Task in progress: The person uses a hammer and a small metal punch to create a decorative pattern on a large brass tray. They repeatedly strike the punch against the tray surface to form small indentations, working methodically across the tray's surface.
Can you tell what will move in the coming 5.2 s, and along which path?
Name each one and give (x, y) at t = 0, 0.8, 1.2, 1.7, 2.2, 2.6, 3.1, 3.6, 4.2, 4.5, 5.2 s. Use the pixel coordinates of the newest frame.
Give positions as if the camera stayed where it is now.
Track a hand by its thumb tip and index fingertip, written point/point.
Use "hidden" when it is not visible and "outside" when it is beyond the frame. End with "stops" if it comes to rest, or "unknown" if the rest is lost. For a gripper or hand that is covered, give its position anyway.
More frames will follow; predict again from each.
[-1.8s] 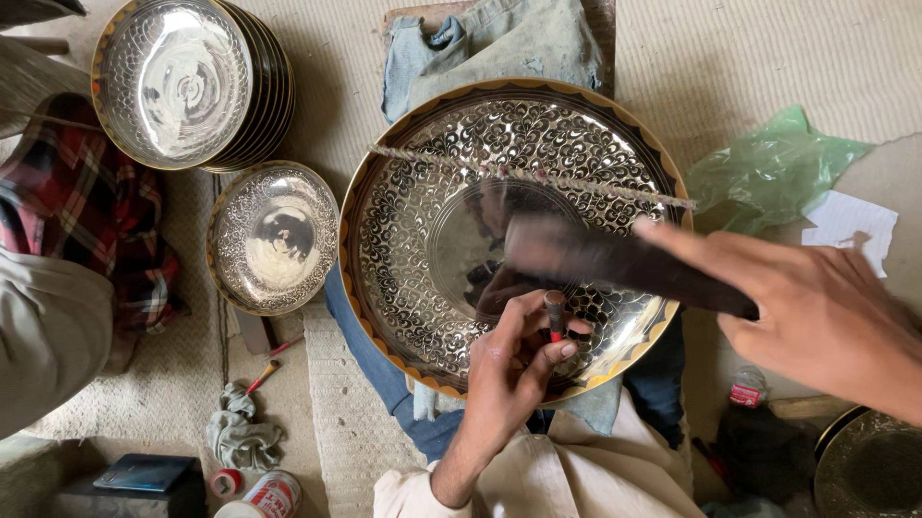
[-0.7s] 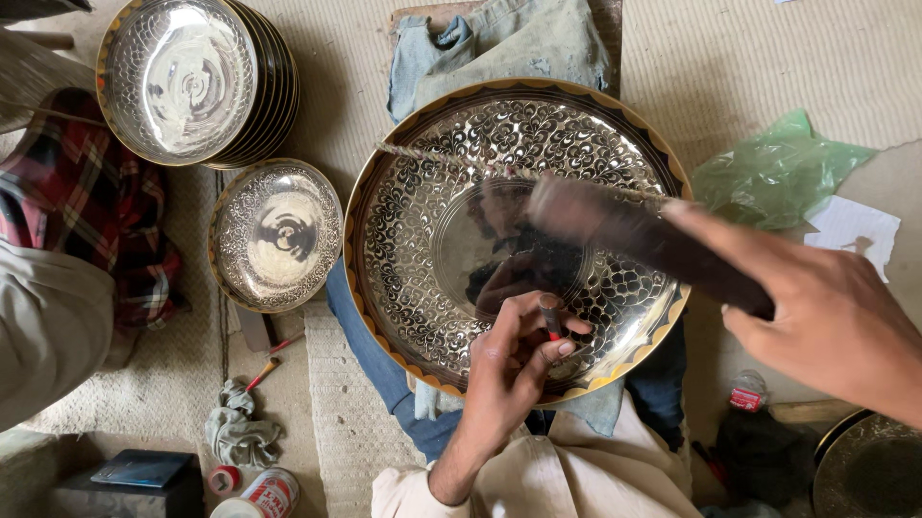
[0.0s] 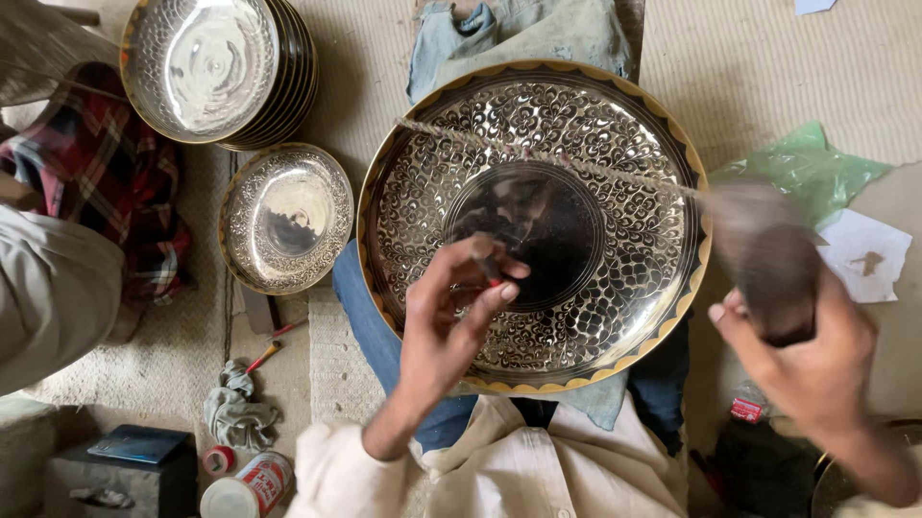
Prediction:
dark wooden mallet: (766, 265) (841, 359) (725, 344) (776, 327) (808, 322) (863, 301) (759, 329) (750, 318) (895, 381) (883, 317) (765, 310)
metal punch with red band: (491, 272) (624, 325) (621, 324) (628, 324) (628, 326) (631, 326) (627, 330) (628, 318) (639, 319) (646, 323) (641, 310)
left hand: (510, 289)/(495, 244) (601, 334)/(641, 310) (596, 330)/(642, 303) (604, 343)/(652, 306) (604, 342)/(654, 309) (601, 341)/(655, 307) (601, 338)/(650, 315) (584, 324)/(648, 301) (610, 335)/(661, 308) (610, 335)/(664, 310) (600, 323)/(658, 293)
right hand: (712, 302)/(756, 267) (753, 391)/(827, 359) (779, 385)/(799, 358) (769, 380)/(813, 309) (791, 378)/(806, 315) (806, 364)/(838, 302) (819, 362)/(836, 315) (804, 358)/(825, 327) (814, 367)/(837, 374) (790, 356)/(836, 330) (810, 357)/(847, 290)

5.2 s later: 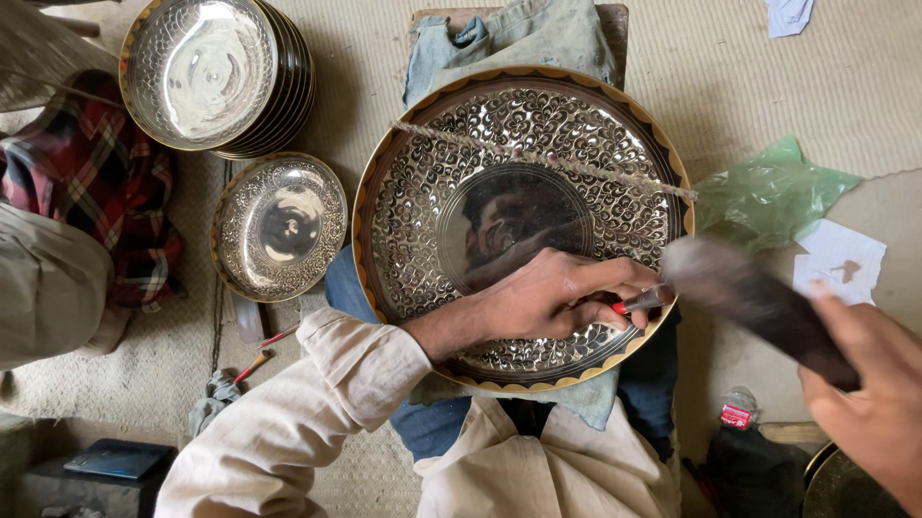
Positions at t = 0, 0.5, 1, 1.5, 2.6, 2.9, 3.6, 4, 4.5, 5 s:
dark wooden mallet: (761, 311) (872, 276) (756, 316) (792, 309) (776, 371) (844, 478) (816, 402) (845, 410) (791, 396) (770, 376)
metal punch with red band: (641, 301) (645, 299) (637, 311) (645, 308) (662, 319) (659, 344) (660, 347) (664, 349) (661, 349) (659, 339)
left hand: (601, 315)/(658, 283) (611, 317)/(656, 279) (619, 325)/(653, 295) (612, 327)/(665, 289) (631, 339)/(692, 305) (610, 334)/(692, 336) (611, 341)/(697, 336) (603, 335)/(697, 341) (603, 339)/(699, 345) (611, 336)/(699, 332)
right hand: (805, 357)/(839, 291) (817, 353)/(838, 326) (819, 362)/(822, 312) (810, 359)/(849, 302) (680, 399)/(720, 394) (737, 430)/(788, 423) (786, 433)/(861, 402) (801, 437)/(873, 397) (839, 444)/(837, 445) (796, 426)/(834, 407)

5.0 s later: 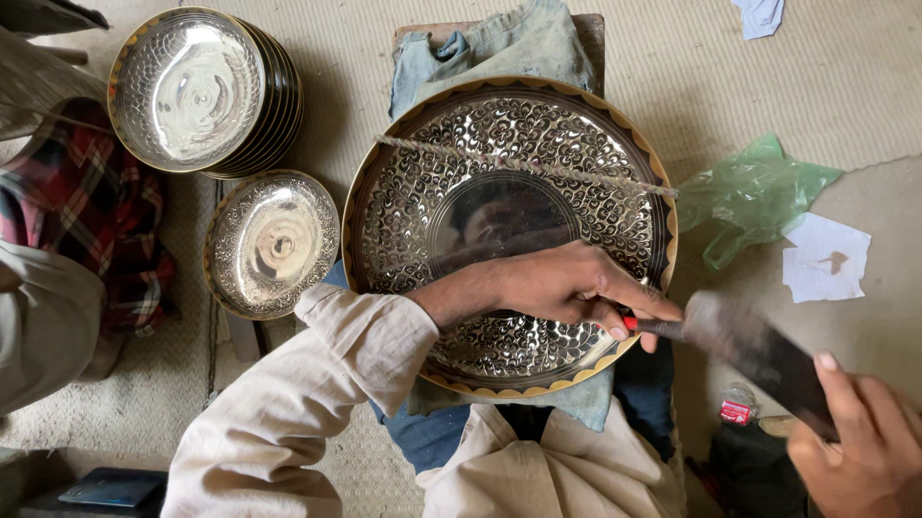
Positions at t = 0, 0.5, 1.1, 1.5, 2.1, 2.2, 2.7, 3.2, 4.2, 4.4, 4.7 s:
dark wooden mallet: (766, 363) (760, 345) (725, 327) (729, 324) (760, 321) (777, 325) (836, 315) (755, 312) (761, 417) (699, 383) (763, 406)
metal punch with red band: (653, 327) (630, 305) (627, 307) (624, 307) (631, 308) (635, 307) (639, 308) (630, 287) (615, 360) (617, 355) (620, 347)
left hand: (606, 327)/(690, 317) (589, 312)/(655, 287) (600, 317)/(652, 286) (578, 310)/(652, 284) (587, 317)/(661, 286) (596, 321)/(666, 286) (609, 323)/(668, 287) (610, 310)/(653, 261) (569, 350)/(647, 352) (579, 358)/(652, 347) (584, 351)/(651, 336)
right hand: (795, 411)/(830, 389) (742, 383)/(808, 351) (763, 376)/(776, 318) (765, 376)/(792, 316) (784, 361)/(814, 308) (784, 369)/(832, 294) (793, 366)/(827, 311) (735, 367)/(783, 302) (715, 427)/(756, 402) (718, 425)/(761, 394) (729, 417)/(747, 406)

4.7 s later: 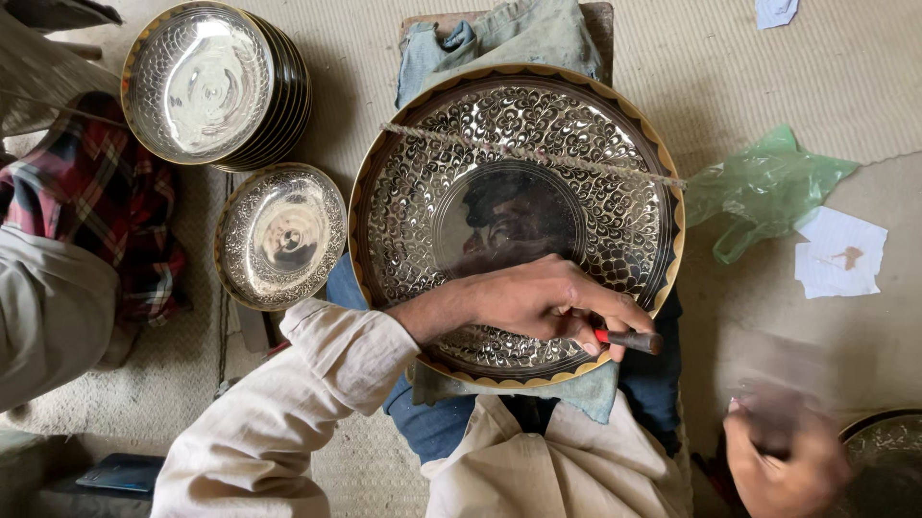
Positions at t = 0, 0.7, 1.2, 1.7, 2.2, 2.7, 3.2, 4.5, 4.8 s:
dark wooden mallet: (774, 403) (735, 362) (822, 364) (732, 365) (733, 361) (821, 361) (721, 324) (760, 294) (742, 304)
metal punch with red band: (627, 340) (627, 332) (631, 332) (626, 333) (628, 327) (618, 322) (617, 310) stops
left hand: (590, 344)/(658, 328) (569, 327)/(657, 316) (567, 328)/(652, 324) (565, 328)/(652, 320) (559, 332)/(641, 315) (591, 336)/(639, 303) (599, 332)/(637, 296) (605, 339)/(635, 295) (605, 339)/(638, 292)
right hand: (738, 414)/(757, 403) (762, 410)/(781, 352) (771, 399)/(824, 345) (770, 418)/(777, 363) (738, 394)/(780, 358) (728, 366)/(812, 335) (724, 384)/(762, 327) (753, 355)/(793, 291) (760, 356)/(780, 282)

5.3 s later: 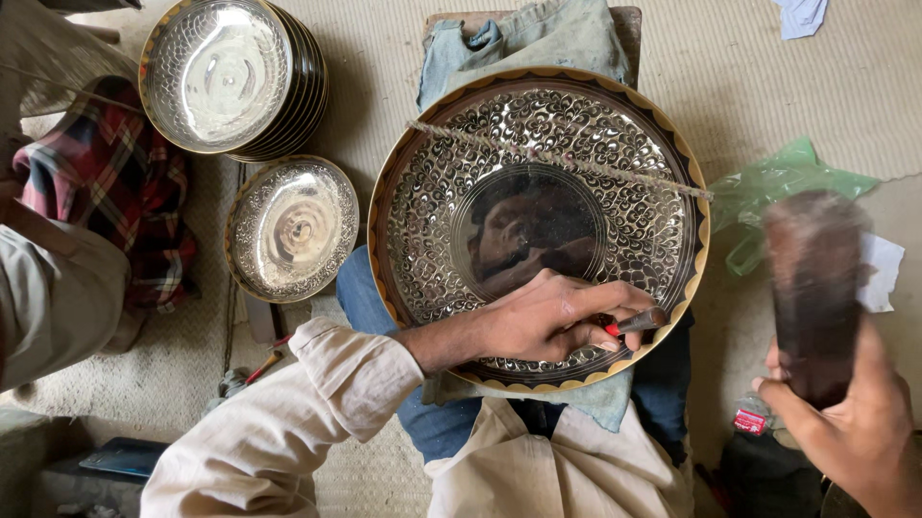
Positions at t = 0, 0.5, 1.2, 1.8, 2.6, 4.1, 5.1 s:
dark wooden mallet: (815, 299) (720, 329) (866, 336) (814, 254) (740, 277) (725, 298) (829, 358)
metal punch with red band: (635, 322) (623, 328) (622, 317) (622, 302) (623, 303) (626, 317) hidden
left hand: (613, 349)/(653, 307) (609, 346)/(650, 307) (609, 336)/(636, 293) (607, 328)/(631, 278) (606, 329)/(628, 282) (611, 339)/(636, 295) (501, 367)/(505, 331)
right hand: (759, 379)/(788, 312) (769, 378)/(797, 310) (791, 338)/(810, 342) (777, 331)/(815, 281) (769, 333)/(788, 242) (771, 338)/(793, 254) (698, 342)/(818, 325)

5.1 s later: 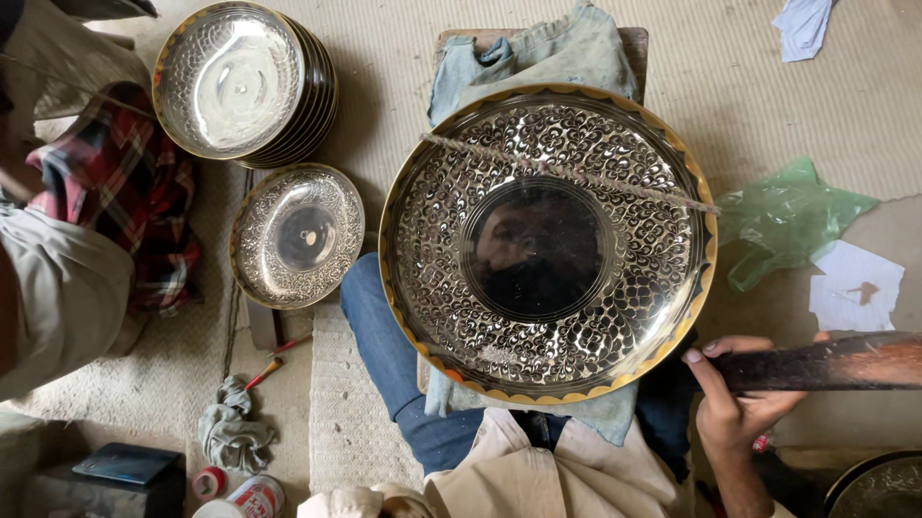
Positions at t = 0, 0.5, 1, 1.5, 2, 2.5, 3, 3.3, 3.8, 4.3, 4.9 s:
dark wooden mallet: (821, 367) (806, 327) (776, 243) (776, 358) (794, 292) (762, 259) (645, 280) (621, 284) (613, 274) (612, 254) (636, 242)
metal punch with red band: hidden hidden (517, 332) (495, 296) (502, 292) (508, 290) (517, 288) (519, 290) (521, 292) stops
left hand: (504, 372)/(510, 336) (496, 380)/(506, 345) (500, 334)/(518, 312) (514, 314)/(494, 277) (520, 304)/(499, 274) (526, 306)/(507, 268) (528, 306)/(516, 270) (529, 310)/(528, 297) (524, 307)/(523, 288) (520, 306)/(524, 293) (523, 306)/(531, 284)
right hand: (694, 351)/(811, 335) (709, 343)/(778, 298) (690, 299)/(725, 289) (679, 354)/(713, 335) (711, 359)/(745, 347) (723, 353)/(768, 299) (699, 344)/(714, 251) (710, 326)/(654, 266) (699, 316)/(655, 254) (700, 315)/(652, 240) (701, 317)/(668, 235)

